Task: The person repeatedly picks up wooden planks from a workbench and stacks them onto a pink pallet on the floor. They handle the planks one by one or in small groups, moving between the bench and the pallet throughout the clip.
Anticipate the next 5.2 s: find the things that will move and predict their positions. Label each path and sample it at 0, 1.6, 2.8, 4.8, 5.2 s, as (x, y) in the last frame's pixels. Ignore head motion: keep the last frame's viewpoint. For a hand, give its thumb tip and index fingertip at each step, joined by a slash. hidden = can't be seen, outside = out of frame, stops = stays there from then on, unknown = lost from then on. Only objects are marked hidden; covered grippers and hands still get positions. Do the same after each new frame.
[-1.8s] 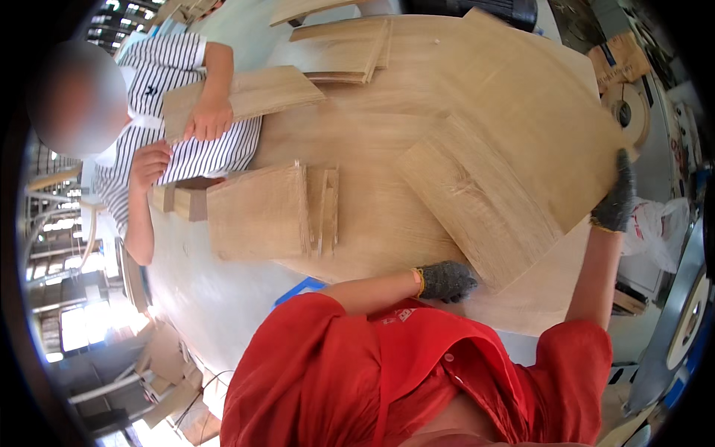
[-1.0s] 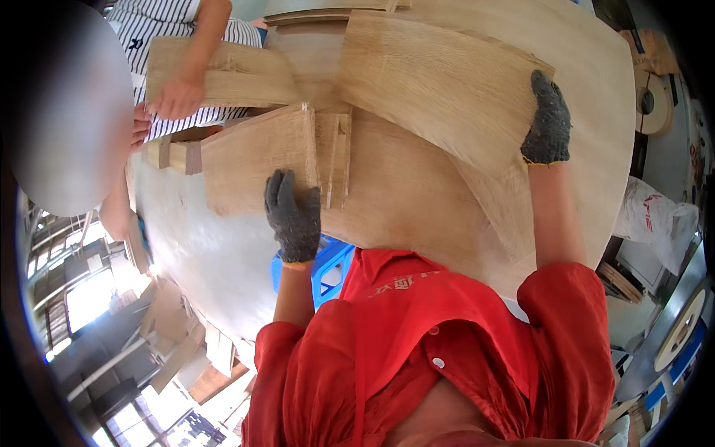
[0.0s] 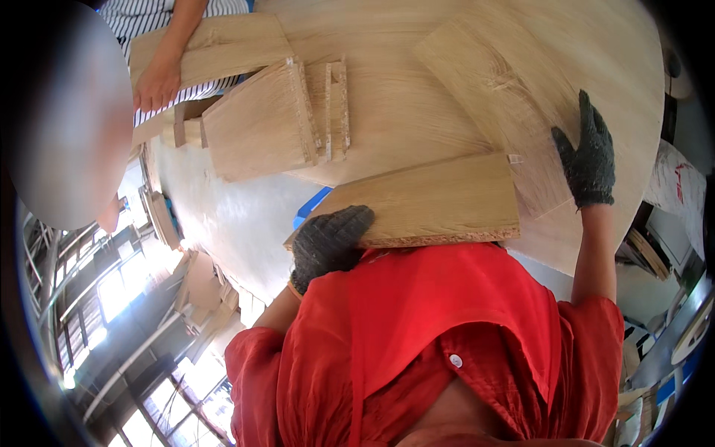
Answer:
wooden plank: (413, 205) (411, 154) (407, 168) stops
wooden plank: (257, 123) (257, 123) (273, 183) (255, 142) (211, 138)
small stack of wooden planks: (503, 112) (589, 87) (577, 83) (604, 109) (608, 111)
left hand: (363, 242)/(367, 216) (403, 228)/(399, 198) (270, 217)/(288, 206) (247, 180)/(265, 169) (320, 175)/(313, 169)
right hand: (559, 127)/(583, 92) (624, 129)/(630, 123) (319, 129)/(339, 117) (562, 169)/(553, 178) (521, 104)/(530, 75)

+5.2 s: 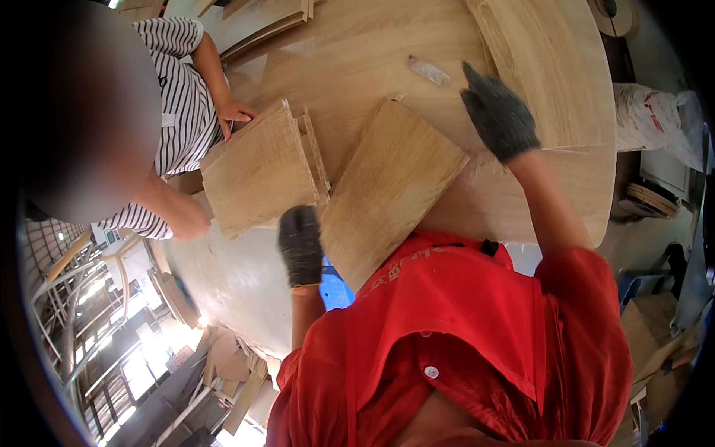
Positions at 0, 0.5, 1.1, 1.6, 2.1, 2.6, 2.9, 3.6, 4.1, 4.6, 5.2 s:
wooden plank: (389, 190) (358, 176) (307, 196) (314, 208) (309, 230) (340, 223) (350, 217) (354, 200) (353, 205) (362, 200) (347, 205)
small metal trimming blade: (429, 72) (416, 73) (379, 138) (384, 147) (349, 148) (384, 170) (397, 168) (386, 157) (392, 160) (388, 150) hidden
left hand: (317, 211)/(310, 209) (379, 212)/(366, 166) (294, 245)/(278, 215) (300, 258)/(281, 224) (311, 254)/(319, 236) (349, 247)/(351, 245) (356, 239)/(357, 245) (371, 210)/(364, 220) (366, 230)/(362, 232) (370, 205)/(374, 216) (353, 217)/(362, 229)
right hand: (465, 99)/(464, 72) (421, 86)/(417, 60) (385, 148)/(382, 126) (384, 155)/(386, 138) (337, 147)/(345, 174) (394, 188)/(384, 155) (411, 186)/(403, 152) (388, 172)/(388, 154) (408, 172)/(404, 161) (400, 164)/(400, 152) (382, 149)/(367, 134)

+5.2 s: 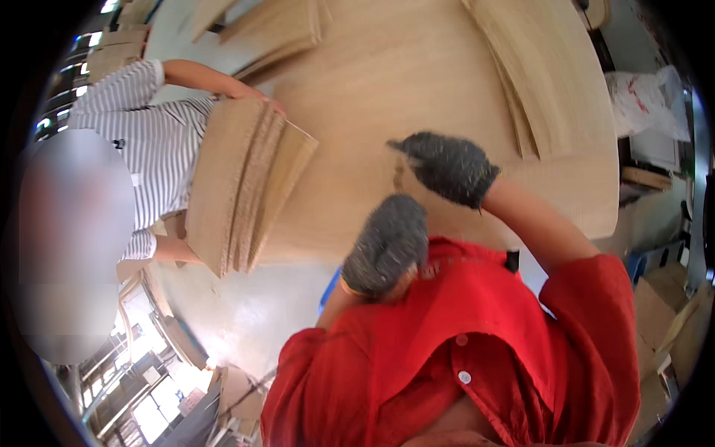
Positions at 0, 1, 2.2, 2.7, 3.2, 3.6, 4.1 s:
wooden plank: (402, 229) (343, 256) (317, 117) (225, 160) (216, 159) (205, 154) (205, 154)
left hand: (412, 241)/(418, 254) (328, 239)/(338, 253) (317, 242)/(281, 199) (281, 234)/(251, 211) (252, 214)/(227, 203) (364, 205)/(352, 183) (359, 261)/(354, 255)
right hand: (416, 166)/(397, 153) (434, 128)/(420, 107) (365, 142)/(363, 150) (244, 157)/(259, 168) (413, 146)/(401, 125) (366, 186)/(353, 162) (391, 94)/(392, 73)

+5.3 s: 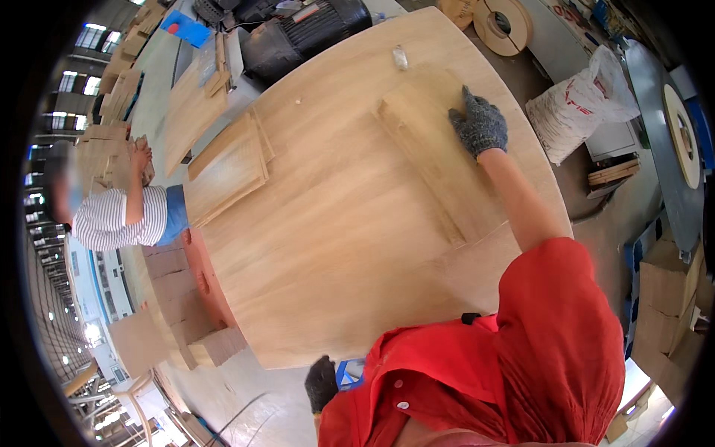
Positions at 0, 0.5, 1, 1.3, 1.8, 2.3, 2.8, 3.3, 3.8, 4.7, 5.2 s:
small stack of wooden planks: (447, 151) (369, 297) (322, 326) (267, 360) (254, 367) (246, 378) (234, 398) (198, 379) (159, 333) (188, 192) (183, 189)
stack of wooden planks: (227, 170) (227, 170) (227, 170) (227, 170) (227, 170) (227, 170) (227, 170) (227, 170) (227, 170) (234, 195) (238, 208)
left hand: (330, 365)/(326, 359) (336, 321)/(305, 308) (318, 344)/(292, 344) (286, 351)/(273, 357) (270, 373)/(283, 371) (289, 374)/(301, 375) (274, 402)/(286, 401) (226, 380)/(232, 377) (194, 334)/(199, 332) (195, 200)/(202, 191) (193, 190)/(209, 190)
right hand: (457, 107)/(472, 85) (329, 256)/(317, 236) (401, 259)/(409, 225) (344, 303)/(336, 279) (290, 313)/(289, 317) (255, 355)/(266, 343) (246, 370)/(250, 358) (222, 341)/(225, 325) (199, 306)/(208, 286) (242, 159)/(271, 137) (241, 157)/(282, 132)

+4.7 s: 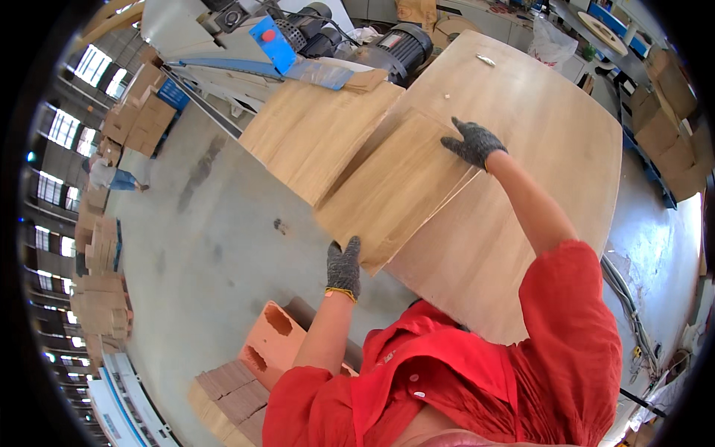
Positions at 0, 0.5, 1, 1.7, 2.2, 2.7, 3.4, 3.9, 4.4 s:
small stack of wooden planks: (397, 188) (396, 192) (377, 265) (408, 241) (425, 244) (426, 238) (402, 255) (426, 265) (447, 274)
stack of wooden planks: (421, 207) (426, 219) (394, 289) (406, 217) (424, 233) (427, 228) (401, 257) (430, 265) (458, 270)
left hand: (354, 240)/(346, 237) (344, 230)/(355, 232) (311, 288)/(324, 288) (329, 283)/(318, 256) (343, 267)/(342, 245) (352, 268)/(343, 239) (332, 265)/(355, 263) (384, 319)/(405, 318) (409, 316)/(424, 307)
right hand: (444, 139)/(458, 117) (426, 148)/(441, 127) (429, 255)/(452, 215) (481, 264)/(509, 186) (483, 270)/(493, 240) (484, 268)/(504, 223) (450, 260)/(460, 239) (414, 357)/(419, 342) (480, 328)/(472, 313)

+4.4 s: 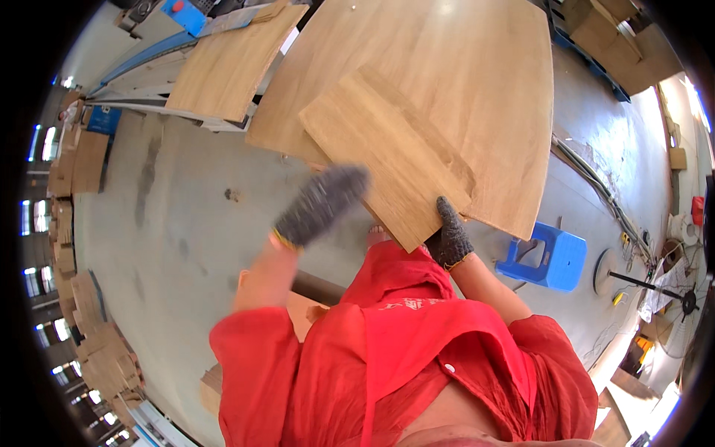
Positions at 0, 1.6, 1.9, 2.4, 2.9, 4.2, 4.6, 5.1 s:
small stack of wooden planks: (385, 156) (427, 127) (424, 196) (394, 363) (398, 391) (399, 422) (396, 422) (393, 425)
stack of wooden planks: (397, 151) (425, 123) (420, 191) (394, 363) (398, 391) (399, 422) (396, 422) (393, 425)
left hand: (353, 198)/(366, 184) (377, 177)/(334, 144) (363, 244)/(351, 234) outside/(386, 431) outside/(403, 439) (396, 446)/(397, 440) (393, 446)/(397, 443) (395, 446)/outside
right hand: (442, 200)/(429, 192) (507, 143)/(500, 131) (487, 124)/(473, 122) (377, 276)/(376, 277) (362, 347)/(367, 337) (403, 409)/(401, 399) (404, 406)/(402, 393) (400, 412)/(391, 392)

